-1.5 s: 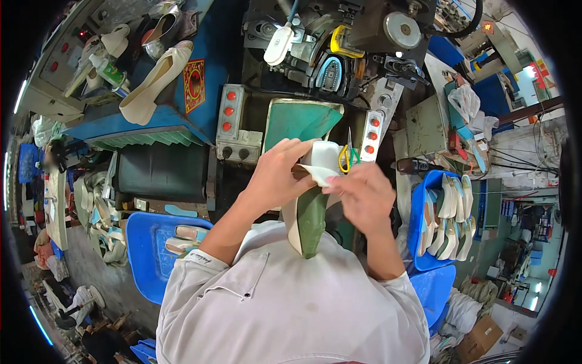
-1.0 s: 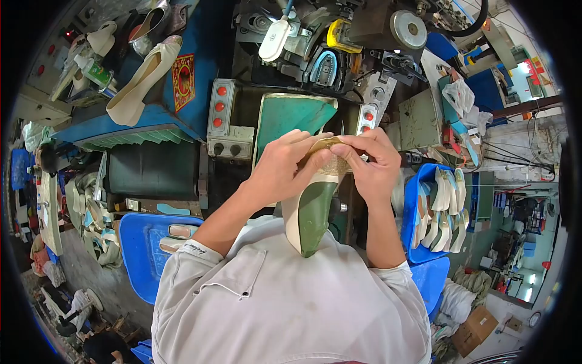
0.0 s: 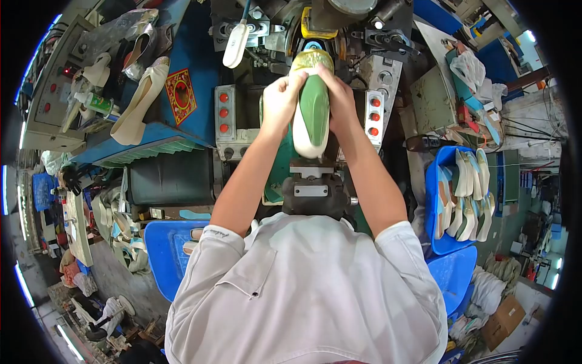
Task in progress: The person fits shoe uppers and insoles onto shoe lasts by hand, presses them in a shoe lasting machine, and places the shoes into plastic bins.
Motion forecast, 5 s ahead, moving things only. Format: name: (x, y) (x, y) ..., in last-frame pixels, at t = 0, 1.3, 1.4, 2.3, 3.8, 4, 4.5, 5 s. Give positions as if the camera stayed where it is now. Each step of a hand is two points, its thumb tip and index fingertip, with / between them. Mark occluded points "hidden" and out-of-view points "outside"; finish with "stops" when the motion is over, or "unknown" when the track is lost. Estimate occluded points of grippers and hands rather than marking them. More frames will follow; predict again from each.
cream shoe with gold toe on a green last: (311, 104) (313, 85) (314, 85) (312, 86) (312, 78) (310, 78) (310, 82) (310, 87)
left hand: (303, 75)/(307, 84) (302, 53)/(305, 64) (303, 52)/(305, 64) (301, 72)/(304, 84) (307, 88)/(301, 66) (305, 88)/(300, 66) (295, 90)/(294, 74) (265, 177)/(268, 171)
right hand: (322, 69)/(313, 74) (319, 49)/(312, 55) (319, 48)/(312, 56) (333, 73)/(322, 89) (310, 81)/(325, 61) (310, 81)/(323, 60) (307, 83)/(323, 60) (298, 101)/(319, 87)

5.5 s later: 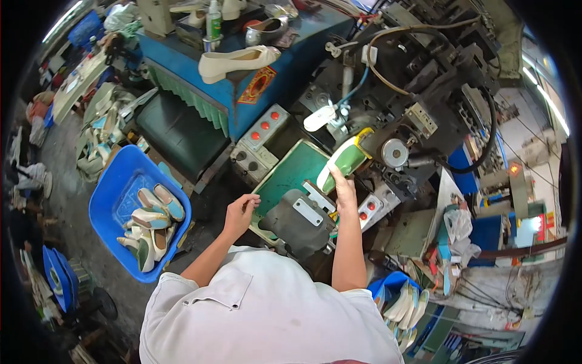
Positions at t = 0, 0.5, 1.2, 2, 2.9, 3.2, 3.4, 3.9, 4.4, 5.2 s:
cream shoe with gold toe on a green last: (343, 162) (347, 162) (343, 162) (342, 164) (330, 197) (352, 235) (354, 242) (346, 253) (308, 262) (156, 197)
left hand: (253, 201)/(257, 198) (244, 222)/(248, 217) (234, 196)/(239, 191) (214, 193)/(218, 189) (338, 191)/(342, 173) (348, 234)/(356, 218) (351, 243)/(358, 226) (345, 257)/(347, 238) (317, 260)/(319, 241) (178, 207)/(178, 205)
right hand: (331, 165)/(330, 164) (330, 166)/(333, 162) (338, 168)/(336, 161) (357, 167)/(341, 158) (323, 222)/(330, 212) (356, 241)/(367, 225) (359, 247)/(368, 230) (352, 259)/(342, 233) (328, 259)/(309, 233) (216, 224)/(216, 213)

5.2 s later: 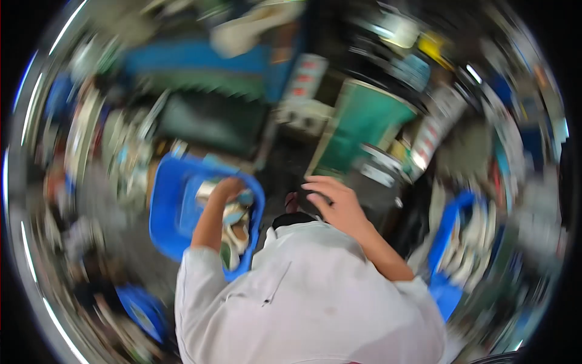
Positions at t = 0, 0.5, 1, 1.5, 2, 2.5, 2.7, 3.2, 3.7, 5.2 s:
cream shoe with gold toe on a green last: (216, 192) hidden hidden hidden (230, 186) stops
cream shoe with gold toe on a green last: hidden (481, 270) (464, 262) (472, 265) (502, 231) (436, 191) (414, 196) (419, 203) (446, 209) (474, 188)
left hand: (244, 191)/(242, 189) (288, 140)/(288, 137) (384, 167)/(381, 164) (410, 178)/(413, 174) (446, 235)/(469, 208) (382, 199)/(391, 180) (374, 205)/(380, 189) (375, 214)/(382, 209) (386, 210)/(397, 200) (431, 163)/(418, 137)
right hand: (312, 198)/(308, 187) (440, 226)/(444, 221) (464, 257)/(472, 256) (463, 263)/(470, 265) (456, 232)/(473, 214) (409, 209)/(419, 180) (405, 211)/(417, 203) (408, 215)/(419, 208) (416, 222)/(414, 209) (433, 153)/(440, 140)

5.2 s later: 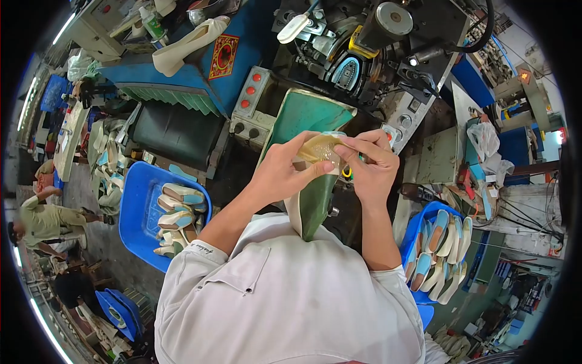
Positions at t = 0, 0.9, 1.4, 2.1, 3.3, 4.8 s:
cream shoe with gold toe on a green last: (315, 185) (305, 195) (305, 192) (286, 172) (337, 94) (342, 87)
left hand: (329, 165)/(320, 137) (322, 174)/(314, 133) (311, 150)/(317, 134) (293, 128)/(297, 137) (333, 69)/(336, 81) (340, 83)/(345, 65)
right hand: (336, 153)/(340, 137) (326, 152)/(328, 146) (319, 151)/(325, 132) (294, 155)/(303, 135) (361, 69)/(353, 77) (342, 83)/(367, 76)

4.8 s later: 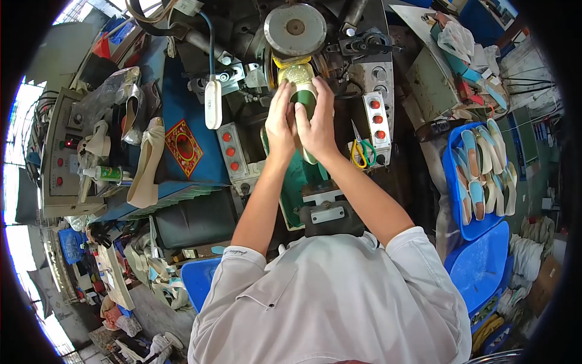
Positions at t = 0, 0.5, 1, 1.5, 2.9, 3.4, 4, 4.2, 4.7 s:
left hand: (297, 106)/(288, 85) (291, 98)/(287, 75) (295, 103)/(289, 73) (290, 101)/(286, 71) (286, 115)/(293, 115) (285, 108)/(302, 109) (282, 125)/(300, 130) (269, 160)/(286, 160) (288, 214)/(298, 210)
right hand: (299, 106)/(317, 80) (300, 107)/(305, 70) (300, 104)/(307, 66) (299, 105)/(308, 64) (319, 105)/(317, 110) (293, 119)/(325, 111) (293, 132)/(318, 108) (294, 133)/(308, 109) (297, 129)/(296, 123)

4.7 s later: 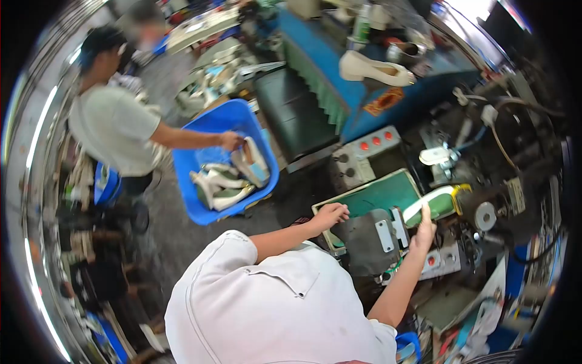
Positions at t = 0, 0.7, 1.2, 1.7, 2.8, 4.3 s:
cream shoe with gold toe on a green last: (431, 206) (435, 208) (432, 207) (433, 207) (439, 224) (401, 274)
left hand: (345, 206)/(348, 214) (319, 212)/(321, 214) (306, 191)/(310, 193) (289, 179)/(293, 181) (315, 201)/(318, 203) (404, 280)/(420, 262)
right hand: (424, 203)/(424, 201) (424, 202)/(421, 200) (426, 203)/(421, 201) (435, 211)/(428, 204) (444, 237)/(455, 219) (409, 282)/(423, 262)

